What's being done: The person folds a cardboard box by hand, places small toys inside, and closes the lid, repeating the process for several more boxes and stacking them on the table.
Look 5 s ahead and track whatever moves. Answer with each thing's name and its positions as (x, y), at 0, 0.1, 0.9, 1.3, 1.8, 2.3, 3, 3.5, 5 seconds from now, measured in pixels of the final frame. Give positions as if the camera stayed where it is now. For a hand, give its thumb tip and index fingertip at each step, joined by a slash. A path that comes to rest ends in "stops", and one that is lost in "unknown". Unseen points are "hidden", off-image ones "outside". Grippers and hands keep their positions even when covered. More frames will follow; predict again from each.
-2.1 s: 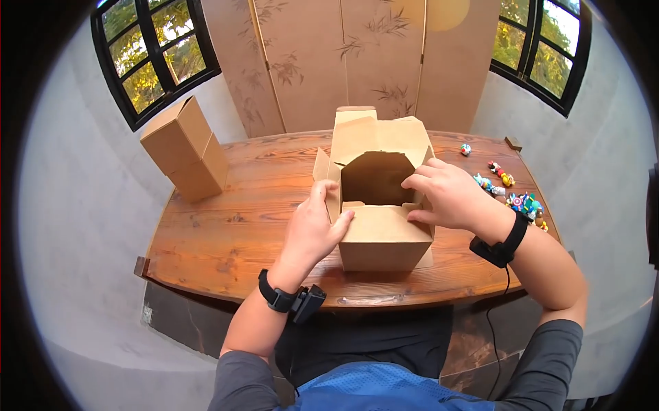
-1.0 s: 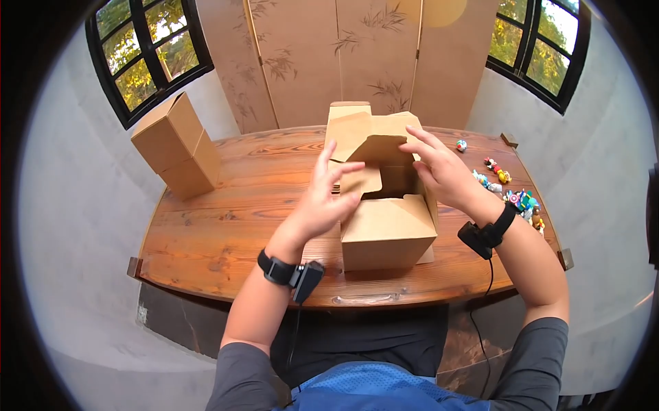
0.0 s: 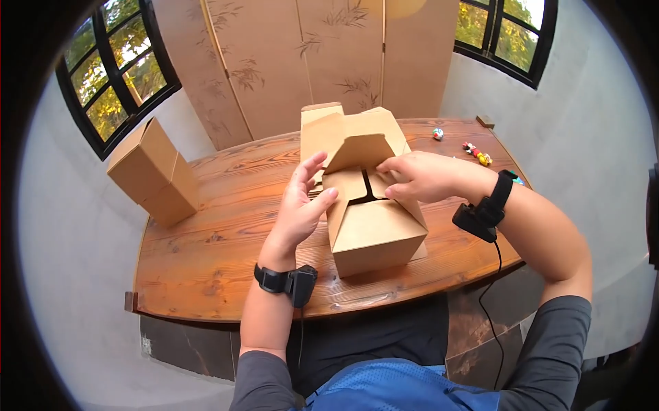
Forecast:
left hand: (334, 190)/(323, 153) (333, 183)/(309, 143) (332, 184)/(334, 166) stops
right hand: (390, 194)/(386, 169) (391, 198)/(384, 173) (378, 209)/(369, 183) (381, 206)/(369, 184) (382, 205)/(367, 180) (381, 206)/(366, 182) (381, 207)/(366, 182) (388, 203)/(367, 178) (392, 195)/(372, 170)

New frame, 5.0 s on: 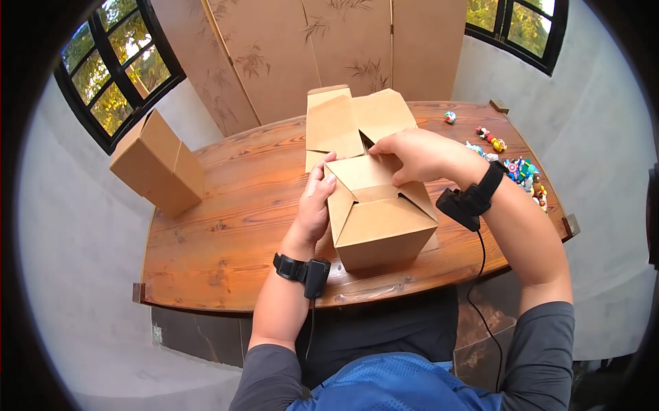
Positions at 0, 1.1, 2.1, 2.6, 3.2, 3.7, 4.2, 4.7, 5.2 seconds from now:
brown cardboard box: (380, 212) (380, 214) (380, 212) (380, 212) (382, 211) (388, 209) (404, 203) (384, 204) (369, 206)
left hand: (331, 176)/(334, 155) (327, 175)/(331, 155) (326, 174)/(330, 154) (321, 175)/(328, 157) (315, 179)/(325, 160) (330, 179)/(335, 192) (349, 193)/(353, 186) (306, 217)/(329, 176) (321, 183)/(332, 172)
right hand: (400, 182)/(378, 155) (395, 179)/(379, 154) (385, 183)/(372, 152) (369, 174)/(374, 152) (386, 174)/(392, 144) (416, 151)/(397, 167) (435, 158)/(408, 171) (452, 146)/(425, 149) (429, 187)/(429, 146)

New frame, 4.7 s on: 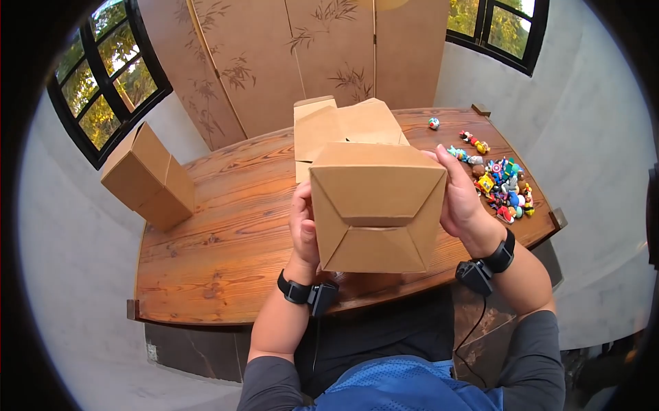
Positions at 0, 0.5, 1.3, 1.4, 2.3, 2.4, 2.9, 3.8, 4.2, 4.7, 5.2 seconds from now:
brown cardboard box: (377, 209) (363, 210) (365, 201) (365, 203) (367, 201) (364, 197) (360, 190) (369, 192) stops
small yellow toy figures: (485, 183) (485, 183) (485, 183) (485, 183) (485, 183) (485, 183) (485, 183) (485, 183) (485, 183) (479, 187) (466, 196)
left hand: (303, 224)/(322, 184) (315, 191)/(325, 180) (320, 220)/(302, 164) (323, 227)/(303, 166) (336, 210)/(325, 177) (354, 217)/(333, 173) (303, 203)/(291, 172) (332, 204)/(325, 170) (330, 202)/(325, 170) unknown
right hand: (439, 150)/(413, 154) (420, 188)/(417, 151) (405, 245)/(416, 185) (407, 243)/(416, 189) (396, 204)/(427, 156) (389, 201)/(420, 153) (397, 204)/(439, 164) (402, 194)/(401, 173) (448, 157)/(438, 148) (480, 196)/(479, 175) (469, 192)/(466, 188)

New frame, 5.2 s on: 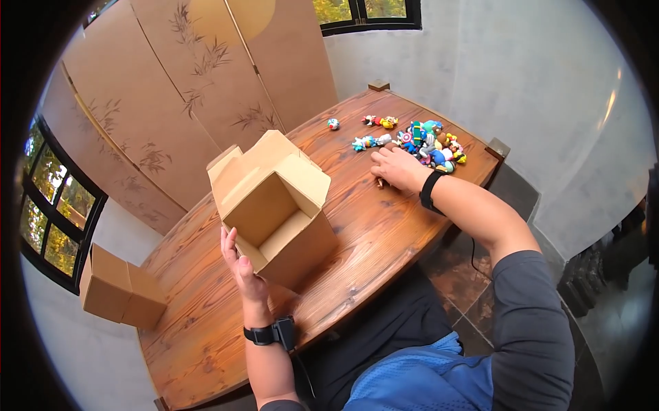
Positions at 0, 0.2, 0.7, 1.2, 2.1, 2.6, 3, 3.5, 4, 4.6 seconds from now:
brown cardboard box: (278, 225) (276, 224) (274, 231) (273, 233) (277, 229) (276, 232) (276, 229) (273, 231) (272, 232) (272, 240)
small yellow toy figures: (382, 181) (374, 186) (295, 150) (275, 227) (257, 242) (257, 242) (257, 242) (257, 242) (257, 242) hidden
left hand: (244, 259)/(233, 228) (243, 259)/(233, 228) (245, 257)/(233, 228) (247, 256)/(234, 227) (232, 243)/(235, 234) (237, 265)/(229, 226) (244, 263)/(246, 230) (245, 256)/(248, 246) (250, 256)/(237, 234) (244, 262)/(227, 230)
right hand: (387, 174)/(382, 172) (379, 183)/(371, 178) (305, 154)/(291, 139) (293, 229)/(281, 214) (272, 171)/(274, 155) (284, 189)/(269, 170) (280, 198)/(258, 160) (285, 206)/(264, 174) (280, 205)/(263, 152) (305, 243)/(270, 211)

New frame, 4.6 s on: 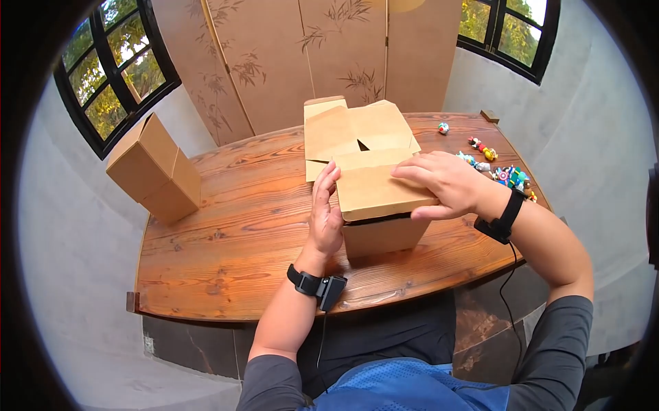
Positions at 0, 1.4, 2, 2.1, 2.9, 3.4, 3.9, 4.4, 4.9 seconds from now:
brown cardboard box: (383, 201) (376, 208) (376, 208) (379, 204) (391, 197) (258, 197) (209, 171) stops
left hand: (342, 207)/(334, 168) (352, 212)/(356, 198) (353, 222)/(358, 197) (358, 231)/(350, 183) (363, 248)/(361, 198) (259, 250)/(245, 215) (210, 203)/(194, 204) stops

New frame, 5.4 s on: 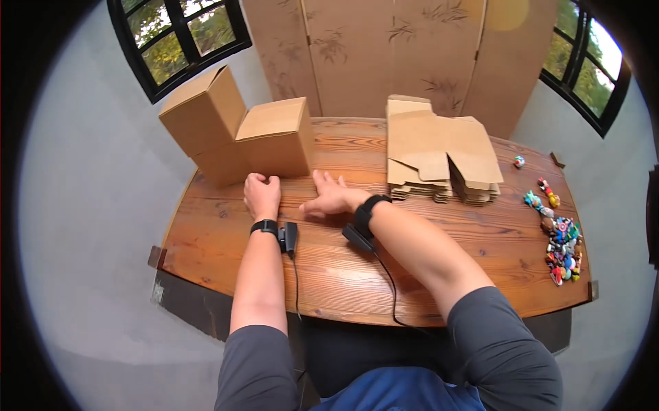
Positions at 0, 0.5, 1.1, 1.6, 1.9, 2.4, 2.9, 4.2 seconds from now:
foldable cardboard box blank: (442, 145) (442, 145) (440, 147) (445, 147) (448, 151) (448, 150) (446, 149) (444, 159)
left hand: (271, 177)/(262, 180) (270, 177)/(266, 189) (403, 193)/(381, 172) (396, 185)/(385, 171) (403, 198)/(399, 189) (410, 211)/(403, 182) (414, 205)/(401, 177) (417, 208)/(423, 195)
right hand: (300, 212)/(317, 172) (500, 188)/(502, 181) (481, 196)/(494, 180) (496, 195)/(502, 178) (502, 198)/(511, 181) (502, 202)/(508, 184) (481, 205)/(488, 184) (485, 205)/(488, 194)

